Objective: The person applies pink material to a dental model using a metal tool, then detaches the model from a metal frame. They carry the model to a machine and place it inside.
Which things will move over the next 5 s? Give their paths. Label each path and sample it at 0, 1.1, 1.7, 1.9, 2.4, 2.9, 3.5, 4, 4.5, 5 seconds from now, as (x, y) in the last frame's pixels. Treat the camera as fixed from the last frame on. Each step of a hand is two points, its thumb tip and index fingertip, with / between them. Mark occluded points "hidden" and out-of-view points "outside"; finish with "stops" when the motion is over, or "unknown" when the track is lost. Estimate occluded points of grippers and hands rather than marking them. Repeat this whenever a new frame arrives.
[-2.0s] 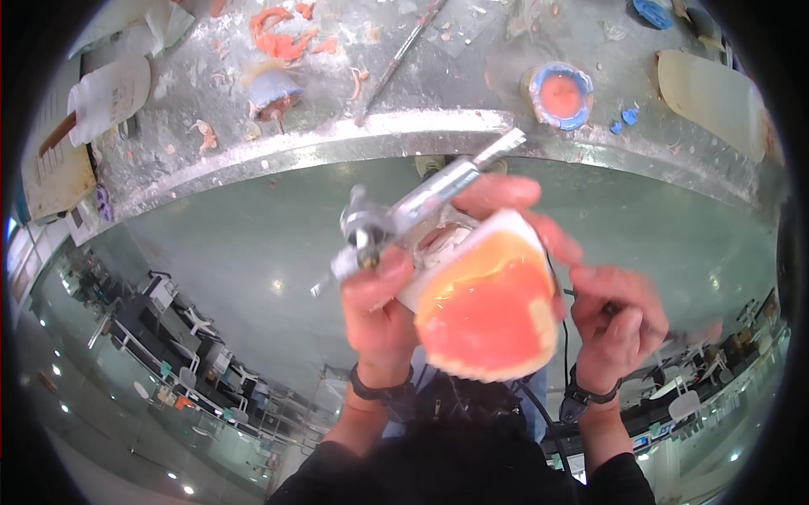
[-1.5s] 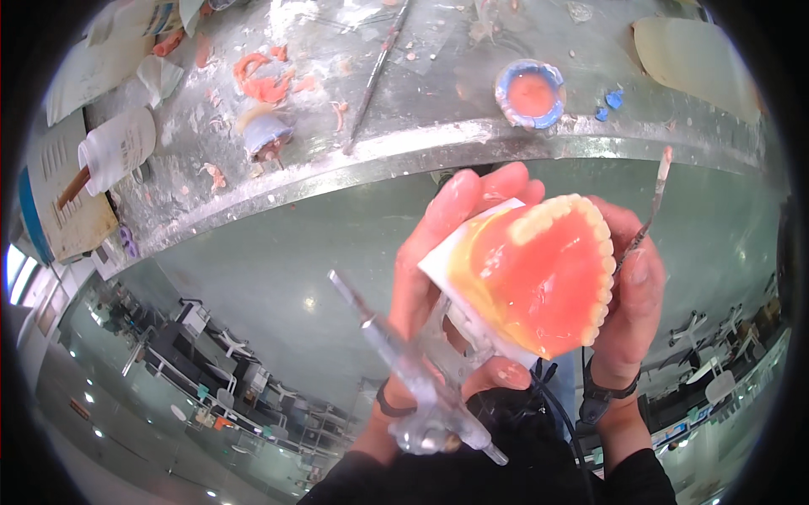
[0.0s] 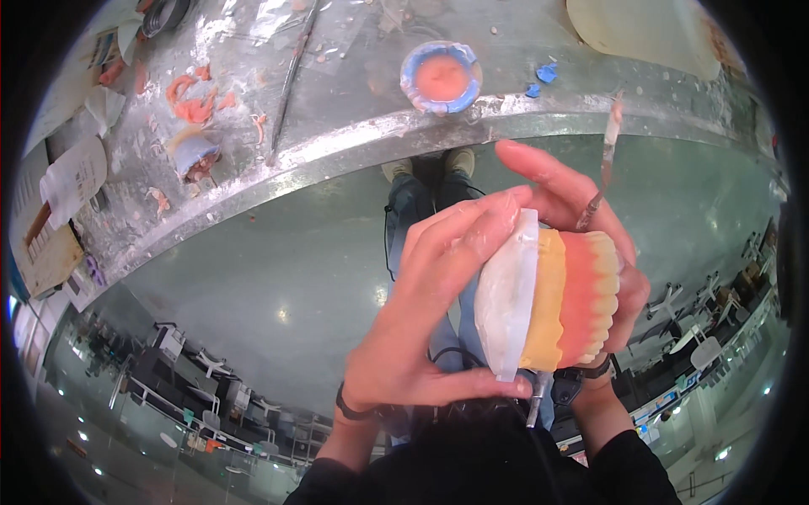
denture model on metal articulator frame: (546, 300) (356, 239) (382, 225) (375, 223) (380, 252) (374, 261) (384, 269) (387, 273) (387, 264) (326, 252)
double-ended metal dental spatula: (589, 212) (599, 156) (577, 133) (618, 185) (601, 317) (596, 310) (597, 338) (598, 346) (614, 360) (514, 141)
left hand: (530, 397)/(498, 197) (434, 292)/(294, 189) (469, 323)/(334, 159) (466, 297)/(305, 176) (444, 280)/(286, 220) (424, 285)/(292, 229) (454, 312)/(295, 235) (461, 315)/(294, 241) (446, 293)/(309, 222) (437, 315)/(266, 205)
right hand: (654, 254)/(512, 159) (637, 169)/(604, 131) (630, 132)/(583, 119) (693, 200)/(650, 174) (691, 333)/(658, 301) (680, 331)/(654, 304) (667, 375)/(653, 327) (664, 368)/(657, 335) (692, 374)/(669, 343) (534, 158)/(512, 80)

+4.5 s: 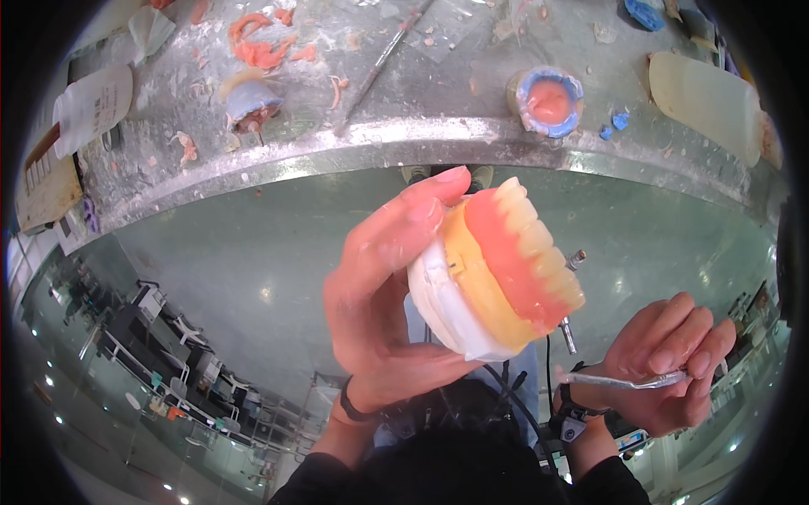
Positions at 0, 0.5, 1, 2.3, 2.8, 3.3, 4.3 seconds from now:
denture model on metal articulator frame: (493, 270) (419, 245) (445, 253) (498, 293) (499, 291) (537, 313) (478, 308)
double-ended metal dental spatula: (651, 381) (600, 178) hidden (571, 433) (649, 338) (628, 296) hidden
left hand: (527, 306)/(431, 209) (523, 327)/(346, 176) (492, 321)/(367, 187) (511, 339)/(449, 239) (527, 321)/(430, 222) (474, 365)/(434, 157) (403, 363)/(426, 202)
right hand: (710, 394)/(693, 370) (609, 197)/(613, 126) (607, 277)/(623, 224) (537, 423)/(556, 302) (589, 386)/(642, 235) (561, 394)/(589, 202) (706, 190)/(645, 127)

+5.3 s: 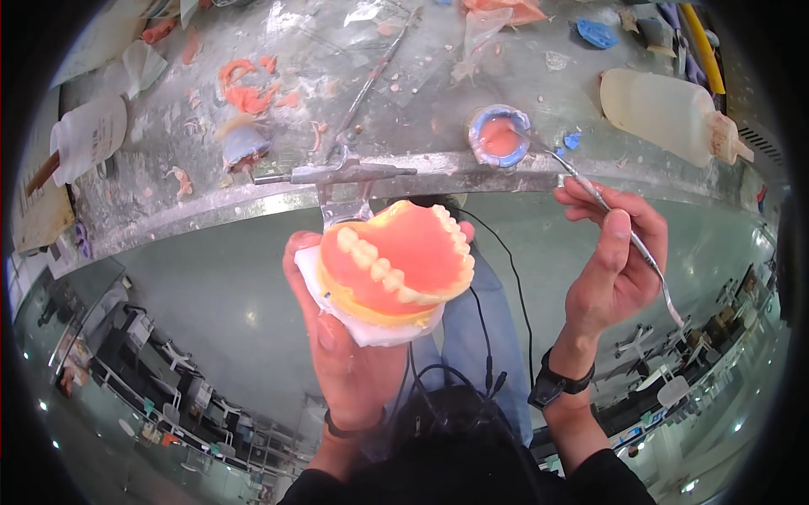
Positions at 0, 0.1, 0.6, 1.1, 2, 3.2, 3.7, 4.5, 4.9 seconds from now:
denture model on metal articulator frame: (389, 270) (387, 265) (411, 265) (435, 278) (408, 243) (465, 279) (450, 280) (441, 289) (446, 293)
double-ended metal dental spatula: (603, 205) (595, 199) (600, 199) (605, 202) (589, 194) (600, 329) (604, 319) (600, 318) (599, 339)
left hand: (289, 316)/(332, 219) (290, 318)/(325, 217) (349, 317)/(348, 232) (362, 310)/(362, 230) (371, 313)/(330, 228) (431, 311)/(373, 248) (428, 359)/(352, 264) (412, 372)/(347, 268) (407, 379)/(351, 270)
right hand: (623, 214)/(615, 190) (617, 208)/(607, 184) (630, 211)/(612, 193) (636, 209)/(618, 191) (648, 205)/(616, 191) (664, 326)/(644, 311) (677, 312)/(654, 296) (676, 300)/(649, 291) (676, 333)/(652, 313)

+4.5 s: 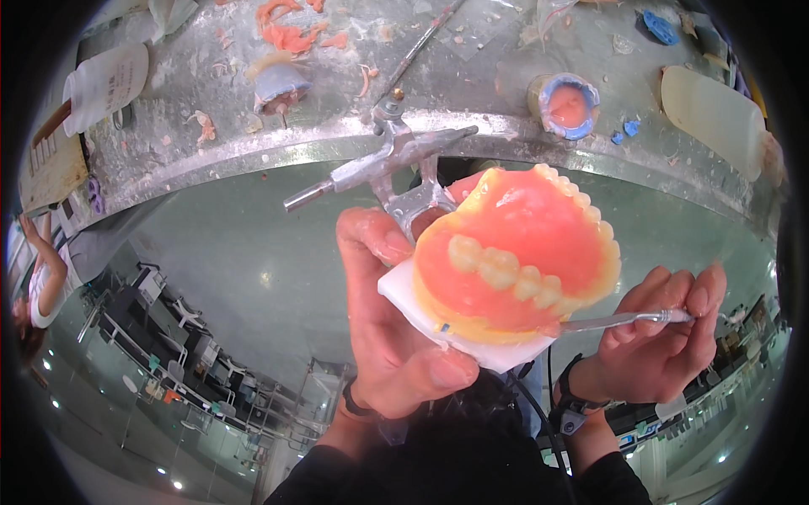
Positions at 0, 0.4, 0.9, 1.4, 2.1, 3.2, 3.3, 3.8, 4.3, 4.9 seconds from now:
denture model on metal articulator frame: (506, 263) (511, 268) (510, 273) (432, 250) (476, 254) (454, 252) (446, 248) (445, 268) (458, 285) (484, 261)
double-ended metal dental spatula: (647, 317) (646, 339) (647, 328) (590, 179) (566, 434) (562, 413) (618, 383) (662, 318) (606, 388) (657, 236)
left hand: (466, 358)/(392, 229) (461, 366)/(397, 231) (445, 360)/(398, 228) (322, 315)/(375, 183) (427, 336)/(381, 214) (376, 288)/(406, 194) (358, 287)/(399, 188) (346, 306)/(403, 188) (370, 341)/(406, 207) (519, 322)/(442, 269)
right hand: (719, 311)/(699, 296) (718, 344)/(701, 319) (704, 280)/(680, 284) (598, 194)/(597, 116) (521, 345)/(514, 321) (514, 349)/(505, 305) (538, 348)/(537, 299) (737, 323)/(700, 324) (663, 424)/(658, 398) (691, 238)/(682, 241)

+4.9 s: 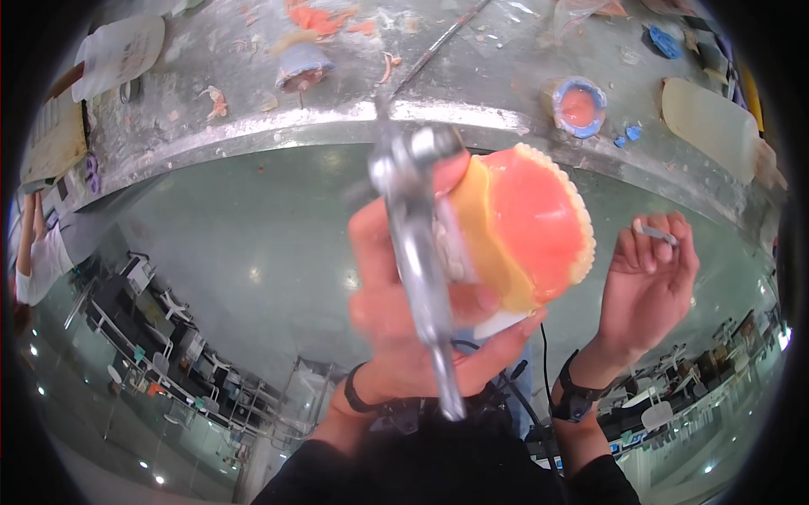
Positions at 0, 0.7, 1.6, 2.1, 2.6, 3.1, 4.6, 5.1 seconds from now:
denture model on metal articulator frame: (508, 237) (520, 250) (291, 475) hidden hidden hidden hidden hidden
double-ended metal dental spatula: (657, 234) (660, 185) hidden hidden hidden hidden hidden hidden
left hand: (534, 304)/(475, 237) (531, 320)/(469, 229) (180, 493)/(221, 434) unknown
right hand: (689, 236)/(681, 238) (682, 214)/(669, 185) unknown

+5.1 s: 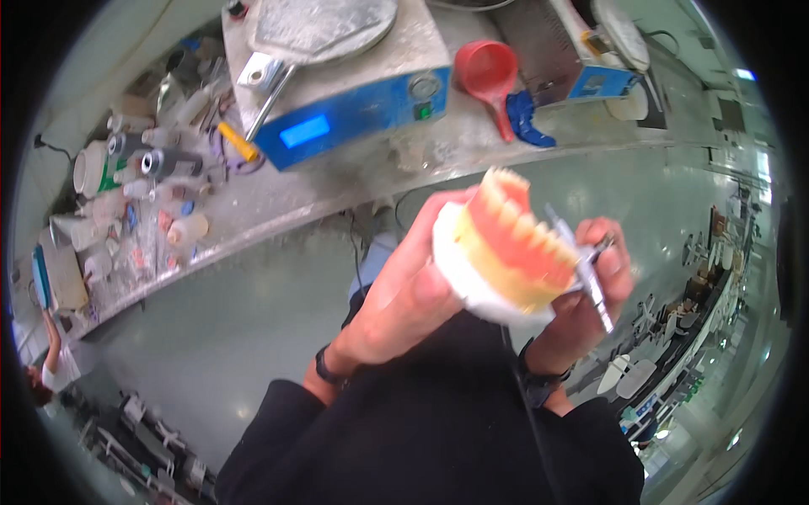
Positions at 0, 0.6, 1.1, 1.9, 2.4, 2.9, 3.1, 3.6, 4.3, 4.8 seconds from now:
denture model on metal articulator frame: (503, 249) (429, 392) (215, 297) (188, 145) (196, 149) (205, 153) (206, 154) (198, 148) (184, 130) (186, 145)
left hand: (436, 252)/(491, 201) (358, 417)/(451, 356) (176, 302)/(258, 264) (202, 131)/(181, 153) (292, 208)/(266, 246) (217, 132)/(200, 167) (226, 137)/(205, 171) (331, 196)/(295, 189) (337, 180)/(287, 147) (352, 213)/(310, 184)
right hand: (618, 252)/(584, 235) (508, 441)/(515, 414) (277, 392)/(292, 349) (294, 70)/(280, 102) (296, 75)/(289, 116) (283, 71)/(283, 105) (294, 68)/(285, 110) (288, 84)/(277, 112) (287, 86)/(276, 114) (284, 85)/(275, 120)

